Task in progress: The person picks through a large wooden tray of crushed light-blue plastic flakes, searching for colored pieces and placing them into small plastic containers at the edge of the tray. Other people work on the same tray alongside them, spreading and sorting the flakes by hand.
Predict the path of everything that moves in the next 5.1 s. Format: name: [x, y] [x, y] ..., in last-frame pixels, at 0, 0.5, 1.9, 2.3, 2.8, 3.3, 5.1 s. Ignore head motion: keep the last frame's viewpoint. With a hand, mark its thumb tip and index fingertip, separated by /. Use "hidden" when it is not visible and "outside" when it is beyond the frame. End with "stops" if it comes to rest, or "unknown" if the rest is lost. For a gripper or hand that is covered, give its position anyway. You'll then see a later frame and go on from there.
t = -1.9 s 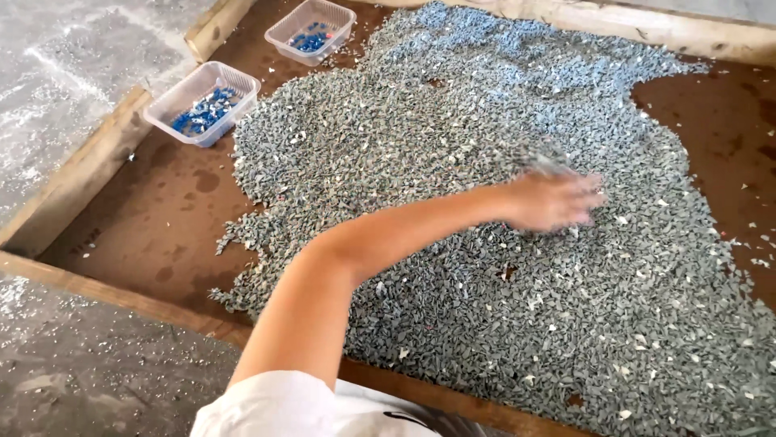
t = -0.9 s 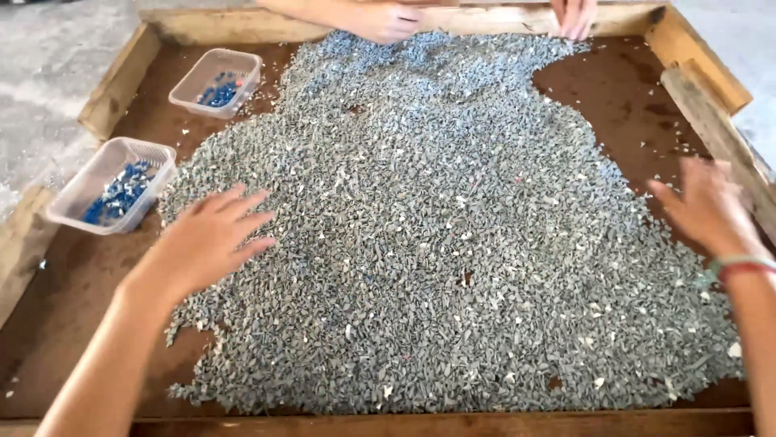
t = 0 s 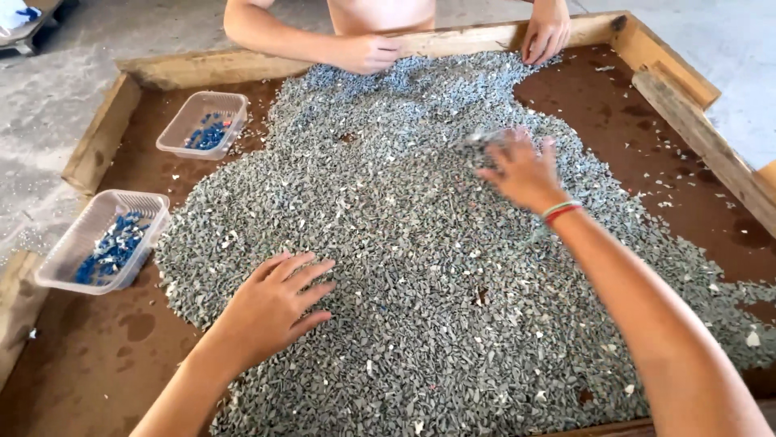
small pale plastic flake: hidden hidden [541, 162] [524, 182] [505, 191] [460, 271] hidden
left hand: [330, 315]/[332, 283] [329, 315]/[330, 284] [326, 319]/[327, 290] [322, 320]/[326, 285] [313, 301]/[317, 272] [439, 305]/[445, 287] [169, 239]/[166, 242]
right hand: [476, 170]/[485, 142] [545, 152]/[546, 145] [544, 163]/[541, 159] [533, 185]/[527, 177] [527, 201]/[514, 185] [477, 276]/[462, 255] unknown

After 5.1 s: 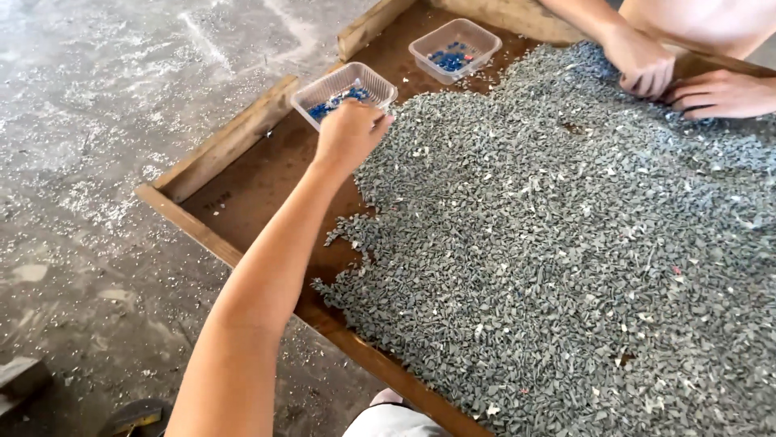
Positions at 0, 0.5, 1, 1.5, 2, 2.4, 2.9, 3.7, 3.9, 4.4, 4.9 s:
pile of crushed grey-blue plastic flakes: [582, 249] [597, 255] [587, 259] [584, 255] [584, 249] [586, 246] [593, 249] [589, 231] [591, 220] [584, 216] [599, 226]
left hand: [383, 124]/[379, 125] [411, 143]/[399, 138] [523, 268]/[523, 234] [483, 298]/[515, 304] [476, 167]/[486, 166] [483, 180]/[476, 200] [513, 285]/[537, 279] [494, 212]/[490, 194] [529, 264]/[539, 239] [538, 300]/[560, 261] [523, 301]/[549, 260]

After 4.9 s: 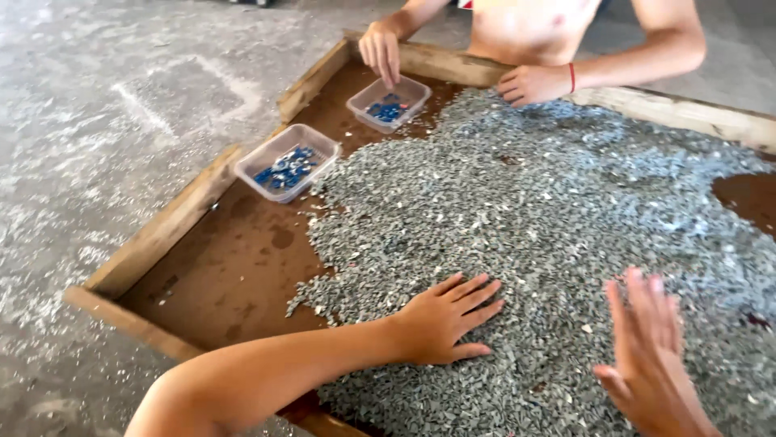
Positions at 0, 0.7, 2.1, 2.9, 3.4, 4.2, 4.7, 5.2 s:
pile of crushed grey-blue plastic flakes: [546, 255] [577, 266] [550, 273] [533, 286] stops
small blue plastic flake: hidden hidden hidden [530, 403] hidden hidden [527, 404] [539, 389]
left hand: [489, 350]/[505, 301] [492, 359]/[509, 304] [491, 360]/[506, 311] [506, 365]/[524, 298] [501, 343]/[514, 282] [480, 301]/[492, 288] stops
right hand: [594, 368]/[615, 281] [553, 396]/[557, 310] [596, 396]/[597, 289] [547, 395]/[545, 317] [538, 400]/[528, 328] [550, 419]/[539, 399] [537, 425]/[530, 400] [545, 401]/[542, 393]

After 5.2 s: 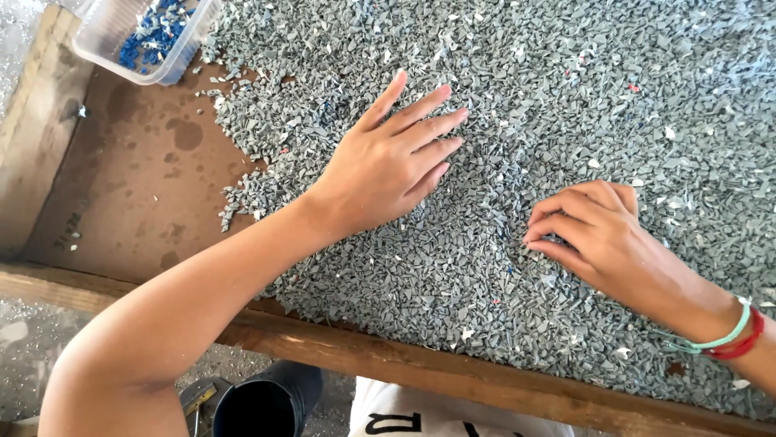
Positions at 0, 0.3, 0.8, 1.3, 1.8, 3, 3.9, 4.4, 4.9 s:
small blue plastic flake: [527, 244] [530, 243] [534, 253] [530, 261] hidden hidden hidden hidden hidden
left hand: [449, 162]/[462, 144] [450, 170]/[468, 150] [519, 274]/[518, 263] [522, 272]/[522, 274] [366, 70]/[373, 54] unknown
right hand: [535, 255]/[532, 246] [537, 246]/[528, 246] [540, 247]/[514, 245] [534, 259]/[506, 246] [610, 209]/[608, 148] unknown

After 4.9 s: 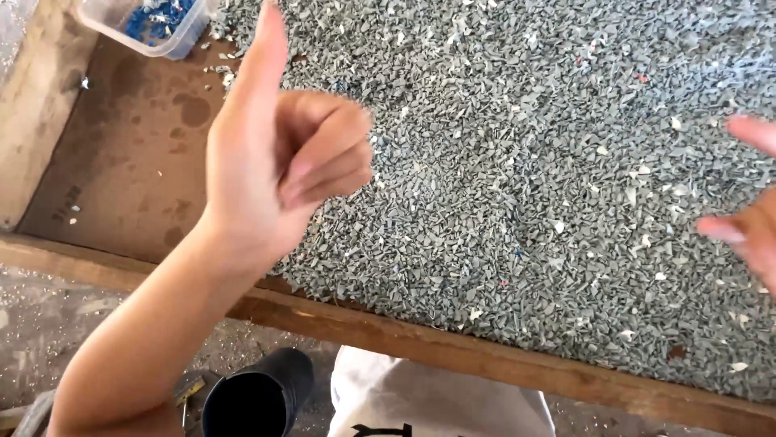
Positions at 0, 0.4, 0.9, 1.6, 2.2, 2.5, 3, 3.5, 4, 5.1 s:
small blue plastic flake: hidden hidden [519, 214] [513, 219] [526, 228] [523, 234] hidden hidden hidden hidden
left hand: [268, 25]/[289, 172] [436, 70]/[391, 141] [487, 206]/[495, 203] [501, 228]/[492, 210] [507, 214]/[511, 201] [514, 215]/[515, 217] [368, 11]/[395, 28] outside outside/[208, 18] [352, 87]/[353, 76]
right hand: [774, 177]/[740, 124] [530, 230]/[528, 212] [532, 227]/[524, 209] [524, 236]/[517, 213] [534, 231]/[524, 228] [523, 247]/[515, 245] [580, 228]/[548, 201] [569, 224]/[540, 204] [594, 203]/[562, 188] [602, 201]/[568, 188]

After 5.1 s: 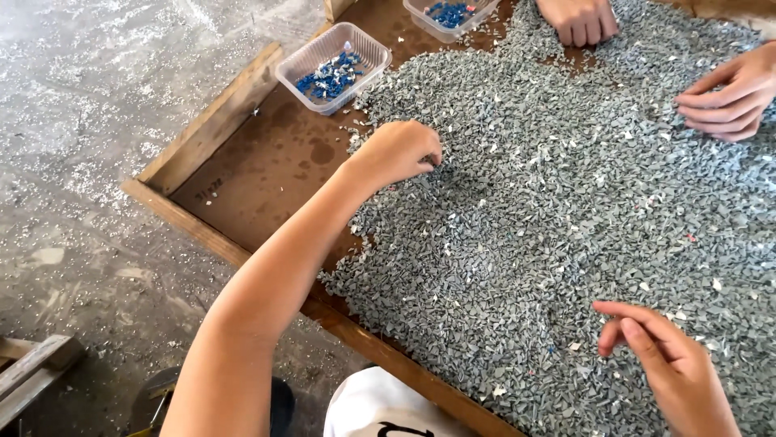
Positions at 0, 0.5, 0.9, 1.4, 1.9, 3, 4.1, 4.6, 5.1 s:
pile of crushed grey-blue plastic flakes: [570, 206] [570, 206] [570, 206] [570, 206] [570, 206] [570, 206] [592, 207] [588, 194] [579, 201]
left hand: [435, 171]/[438, 164] [440, 163]/[436, 165] [439, 156]/[436, 154] [436, 146]/[439, 146] [438, 140]/[435, 142] [325, 67]/[333, 60] [487, 202]/[499, 149] [467, 170]/[462, 122] [458, 137]/[444, 85]
right hand: [624, 330]/[596, 309] [630, 320]/[601, 303] [631, 322]/[603, 302] [624, 328]/[595, 310] [617, 328]/[589, 310] [614, 332]/[583, 316] [640, 320]/[708, 250] [607, 325]/[663, 250] [601, 325]/[646, 256]

